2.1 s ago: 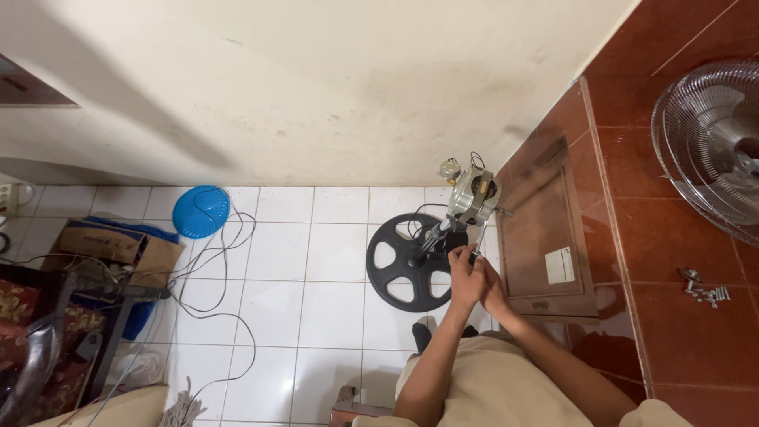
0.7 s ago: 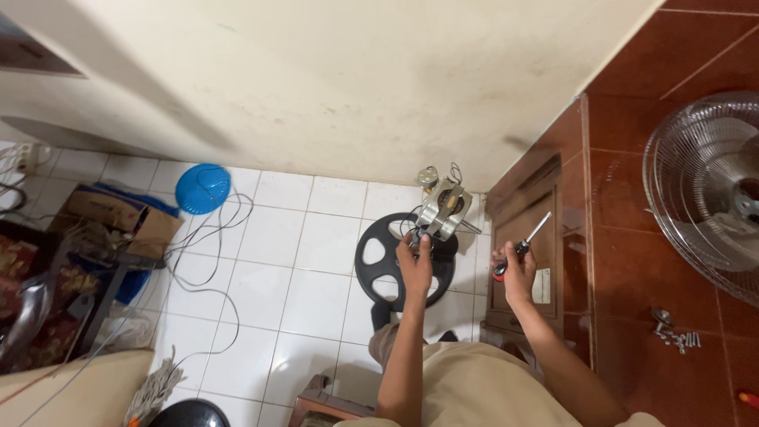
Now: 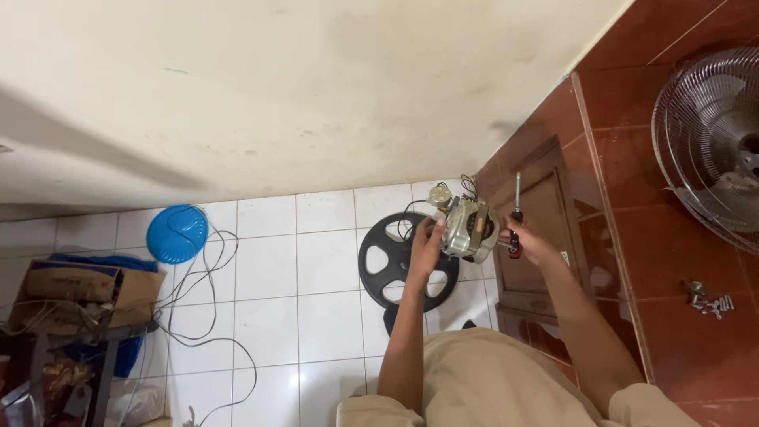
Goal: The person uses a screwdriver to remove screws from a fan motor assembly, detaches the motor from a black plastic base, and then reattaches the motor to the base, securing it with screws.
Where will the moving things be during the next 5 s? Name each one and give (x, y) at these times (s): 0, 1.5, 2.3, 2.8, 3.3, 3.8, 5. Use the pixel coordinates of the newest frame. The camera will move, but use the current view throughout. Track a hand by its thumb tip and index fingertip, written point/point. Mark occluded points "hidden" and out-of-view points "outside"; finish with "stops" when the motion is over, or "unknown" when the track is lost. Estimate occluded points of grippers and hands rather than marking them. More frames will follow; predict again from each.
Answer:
red and black screwdriver: (516, 218) (495, 215) (529, 220) (569, 245) (561, 259) (553, 295) (553, 343)
metal fan motor: (470, 228) (468, 225) (499, 228) (533, 247) (525, 257) (511, 285) (530, 293)
black plastic fan switch housing: hidden hidden hidden (465, 247) (468, 247) (449, 262) hidden
left hand: (441, 223)/(429, 217) (460, 216)/(444, 208) (491, 209)/(469, 211) (532, 230)/(512, 220) (531, 264)/(513, 232) (511, 293)/(503, 259) (533, 310)/(539, 296)
right hand: (507, 216)/(503, 219) (494, 213)/(480, 217) (535, 211)/(520, 215) (577, 228)/(552, 235) (567, 246)/(545, 251) (540, 292)/(533, 288) (562, 300)/(550, 307)

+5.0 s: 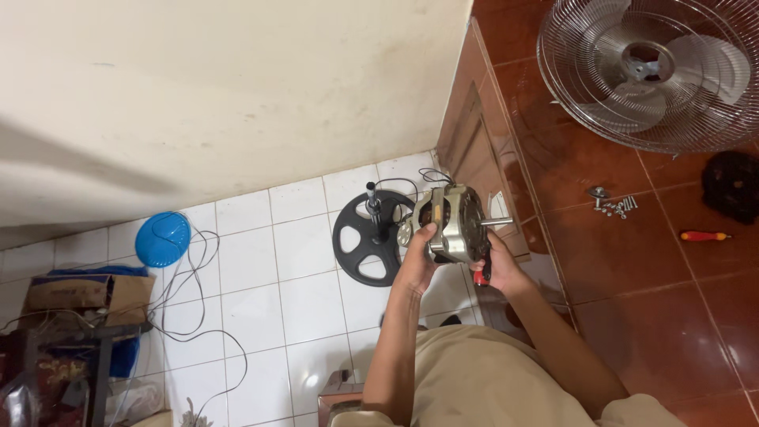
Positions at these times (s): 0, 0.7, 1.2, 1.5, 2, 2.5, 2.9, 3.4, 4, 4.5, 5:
red and black screwdriver: (482, 268) (451, 276) (446, 279) (465, 267) (461, 288) (445, 299) (446, 295) (447, 298) (454, 301) (483, 269) (487, 264)
metal fan motor: (451, 224) (439, 228) (420, 230) (403, 237) (395, 238) (401, 232) (386, 221) (389, 229) (421, 225) (416, 211) (398, 226)
black plastic fan switch housing: hidden hidden hidden (404, 298) (393, 290) (370, 301) (366, 298) (390, 283) (361, 292) (408, 286) hidden
left hand: (429, 225)/(445, 218) (410, 233)/(429, 225) (378, 236)/(404, 229) (356, 239)/(386, 230) (349, 235)/(390, 224) (361, 223)/(388, 226) (344, 212)/(376, 219) (320, 228)/(375, 209) (397, 253)/(391, 223) (394, 230)/(394, 214) (371, 238)/(392, 218)
right hand: (485, 228)/(474, 235) (440, 250)/(437, 252) (446, 239)/(439, 239) (473, 239)/(462, 249) (462, 239)/(453, 251) (434, 253)/(434, 269) (442, 240)/(439, 264) (455, 245)/(448, 267) (478, 256)/(460, 268) (456, 275)/(466, 282) (484, 265)/(477, 273)

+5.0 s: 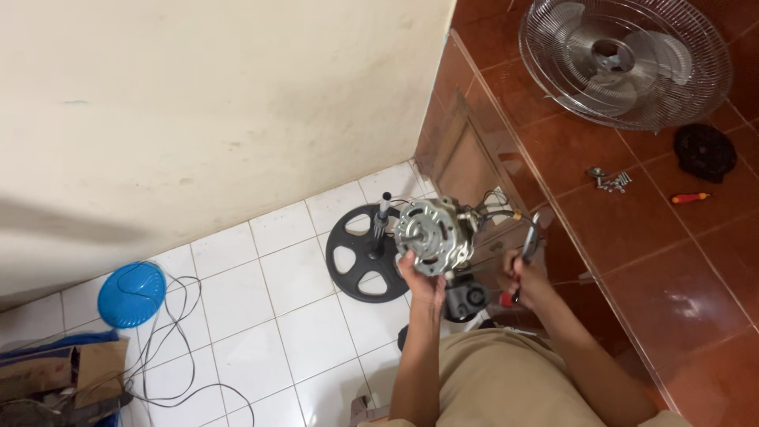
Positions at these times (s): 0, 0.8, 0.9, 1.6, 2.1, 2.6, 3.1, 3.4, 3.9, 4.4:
red and black screwdriver: (522, 261) (523, 221) (528, 220) hidden hidden (559, 240) (643, 265) (714, 293) (752, 268) (758, 266)
metal fan motor: (433, 236) (463, 265) (466, 264) (486, 254) (448, 246) (427, 254) (522, 275) (592, 278) (682, 249) (673, 237)
black plastic fan switch housing: hidden hidden hidden (419, 282) (466, 297) (515, 260) (599, 303) (662, 312) (720, 299) (714, 298)
left hand: (409, 251)/(422, 230) (425, 262)/(448, 251) (426, 259)/(456, 250) (443, 254)/(465, 241) (403, 253)/(424, 234) (391, 258)/(410, 243) (481, 266)/(505, 264) (542, 268)/(562, 268) (625, 250)/(630, 245) (615, 241)/(619, 243)
right hand: (522, 263)/(512, 272) (525, 207)/(522, 229) (530, 203)/(528, 227) (483, 253)/(483, 242) (467, 253)/(474, 257) (563, 219)/(552, 235) (654, 248)/(630, 266) (737, 277)/(705, 288) outside/(753, 257) outside/(758, 256)

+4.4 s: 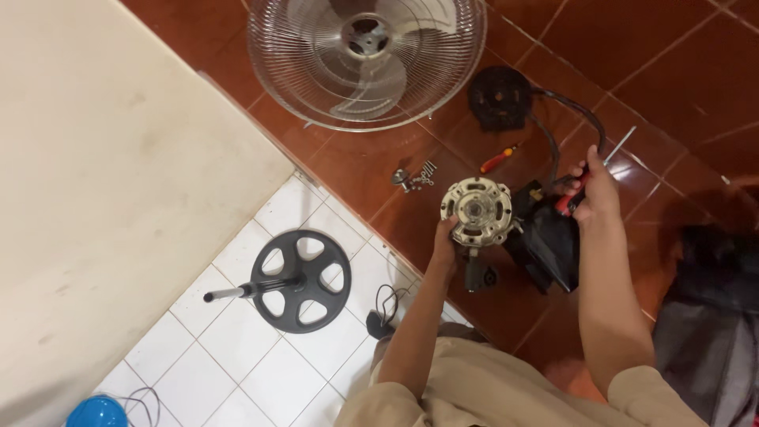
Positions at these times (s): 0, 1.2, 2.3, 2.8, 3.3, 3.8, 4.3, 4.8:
red and black screwdriver: (588, 174) (557, 177) (507, 195) (430, 221) (424, 207) (427, 198) (418, 216) (418, 216)
metal fan motor: (477, 212) (479, 188) (494, 183) (500, 177) (500, 177) (500, 177) (500, 177) hidden
black plastic fan switch housing: (548, 243) (581, 236) (581, 236) (581, 236) (581, 236) (581, 236) (581, 236) hidden
left hand: (453, 217)/(465, 209) (459, 192)/(462, 192) (478, 186)/(460, 185) (436, 221)/(435, 219) (439, 223)/(428, 210) (437, 215)/(426, 205) (376, 248)/(371, 240) (267, 312)/(270, 307)
right hand: (594, 145)/(585, 163) (536, 183)/(555, 178) (491, 200)/(506, 187) (435, 226)/(437, 207) (432, 209)/(432, 188) (436, 202)/(438, 184) (365, 262)/(365, 239) (270, 292)/(272, 269)

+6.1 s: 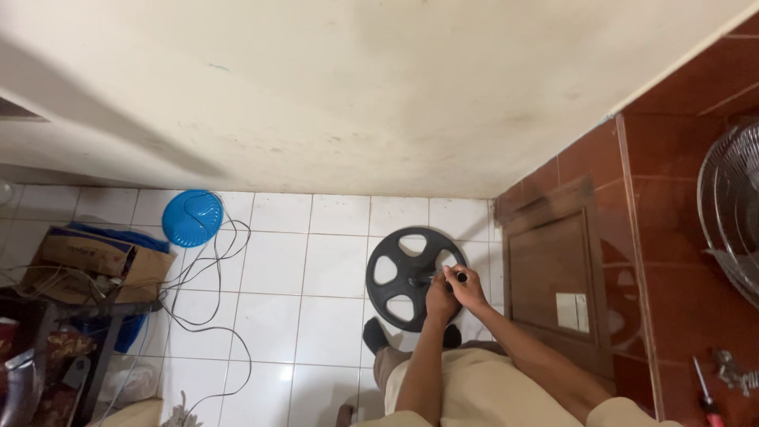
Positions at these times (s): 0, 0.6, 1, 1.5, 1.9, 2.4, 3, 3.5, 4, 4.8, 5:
black round fan base with pole: (416, 279) (414, 298) (416, 297) (415, 295) (414, 293) (416, 292) (419, 290) (418, 289) (418, 272) (413, 276) (415, 277)
left hand: (455, 283)/(449, 270) (457, 295)/(454, 283) (453, 290)/(452, 280) (446, 284)/(446, 270) (444, 287)/(441, 269) (457, 282)/(457, 267) (459, 312)/(459, 297) (439, 305)/(438, 299) (454, 295)/(445, 281) (460, 285)/(455, 275) (459, 282)/(453, 270)
right hand: (444, 268)/(446, 275) (454, 273)/(453, 287) (442, 274)/(444, 284) (436, 266)/(440, 276) (433, 276)/(438, 268) (452, 271)/(446, 271) (441, 272)/(425, 287) (431, 284)/(430, 298) (437, 273)/(434, 279) (446, 285)/(445, 272) (447, 286)/(449, 272)

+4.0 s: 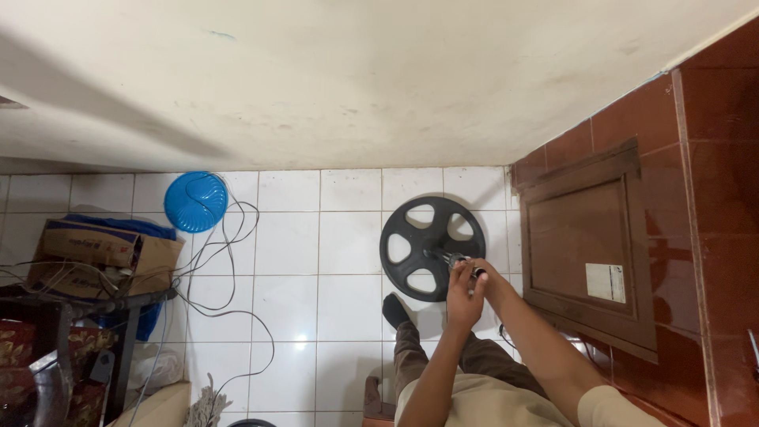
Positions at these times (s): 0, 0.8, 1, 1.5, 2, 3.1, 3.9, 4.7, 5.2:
black round fan base with pole: (432, 248) (429, 255) (431, 257) (427, 262) (421, 263) (436, 287) (449, 300) (435, 301) (432, 298)
left hand: (484, 277)/(473, 263) (489, 267)/(483, 256) (488, 263)/(481, 251) (479, 262)/(476, 247) (466, 258)/(468, 242) (483, 294)/(485, 281) (482, 295)/(481, 279) (482, 299)/(485, 280) (482, 305)/(487, 284)
right hand: (458, 252)/(455, 258) (471, 266)/(470, 252) (472, 266)/(473, 251) (474, 261)/(479, 242) (470, 254)/(477, 231) (480, 294)/(486, 281) (488, 293)/(491, 278) (491, 277)/(483, 270) (489, 281)/(484, 268)

